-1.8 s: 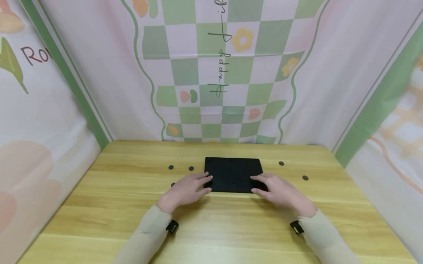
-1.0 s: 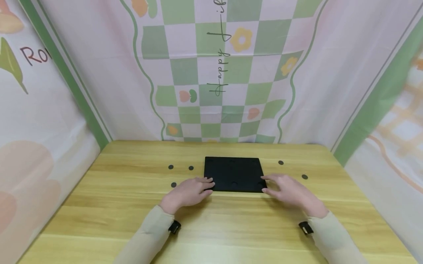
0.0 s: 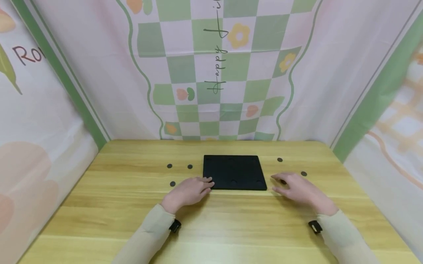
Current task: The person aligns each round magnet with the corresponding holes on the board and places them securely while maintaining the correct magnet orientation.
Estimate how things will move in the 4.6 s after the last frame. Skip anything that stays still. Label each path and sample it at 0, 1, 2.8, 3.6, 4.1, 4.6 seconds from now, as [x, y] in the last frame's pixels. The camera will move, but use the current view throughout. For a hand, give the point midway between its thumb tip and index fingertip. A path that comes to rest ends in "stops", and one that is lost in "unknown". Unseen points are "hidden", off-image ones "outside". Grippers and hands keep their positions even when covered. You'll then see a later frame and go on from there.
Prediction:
right hand: [281, 182] [291, 182] stops

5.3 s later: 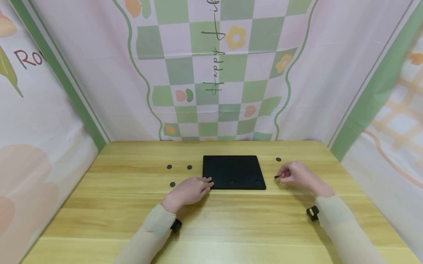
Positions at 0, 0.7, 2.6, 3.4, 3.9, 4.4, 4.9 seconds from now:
small round dark magnet: [277, 177] [273, 178] [264, 179] [260, 180] stops
right hand: [287, 178] [284, 179] [274, 180] [269, 180] stops

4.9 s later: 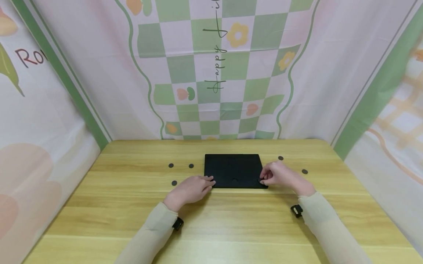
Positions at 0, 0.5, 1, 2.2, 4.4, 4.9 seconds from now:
right hand: [269, 181] [270, 181] [270, 180] [275, 181] [310, 176] [313, 174]

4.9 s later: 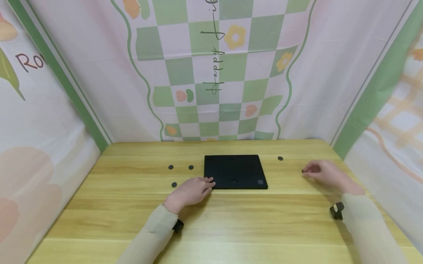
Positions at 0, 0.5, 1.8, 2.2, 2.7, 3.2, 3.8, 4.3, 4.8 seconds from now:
small round dark magnet: [304, 171] [304, 171] [304, 171] [304, 170] [304, 170] [304, 170] [304, 170] [301, 169] [296, 167]
right hand: [312, 174] [314, 173] [312, 172] [313, 172] [313, 172] [312, 172] [313, 172] [311, 171] [305, 169]

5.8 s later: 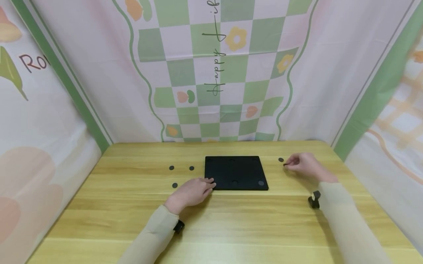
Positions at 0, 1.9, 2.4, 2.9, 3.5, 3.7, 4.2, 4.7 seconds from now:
small round dark magnet: [286, 164] [269, 160] [265, 159] [262, 159] [259, 159] [258, 159] stops
right hand: [295, 167] [280, 162] [276, 161] [273, 161] [268, 160] [267, 160] [265, 160] [264, 160]

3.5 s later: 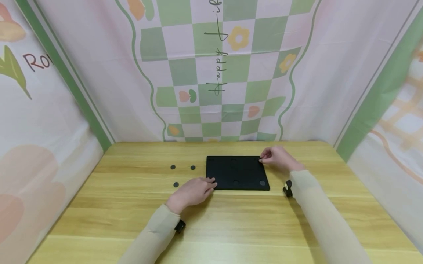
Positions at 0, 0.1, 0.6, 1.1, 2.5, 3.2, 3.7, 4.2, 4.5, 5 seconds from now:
right hand: [270, 160] [269, 160] [267, 160] [265, 160] [266, 161] [274, 163] [282, 164] [287, 164] [290, 163] [291, 162]

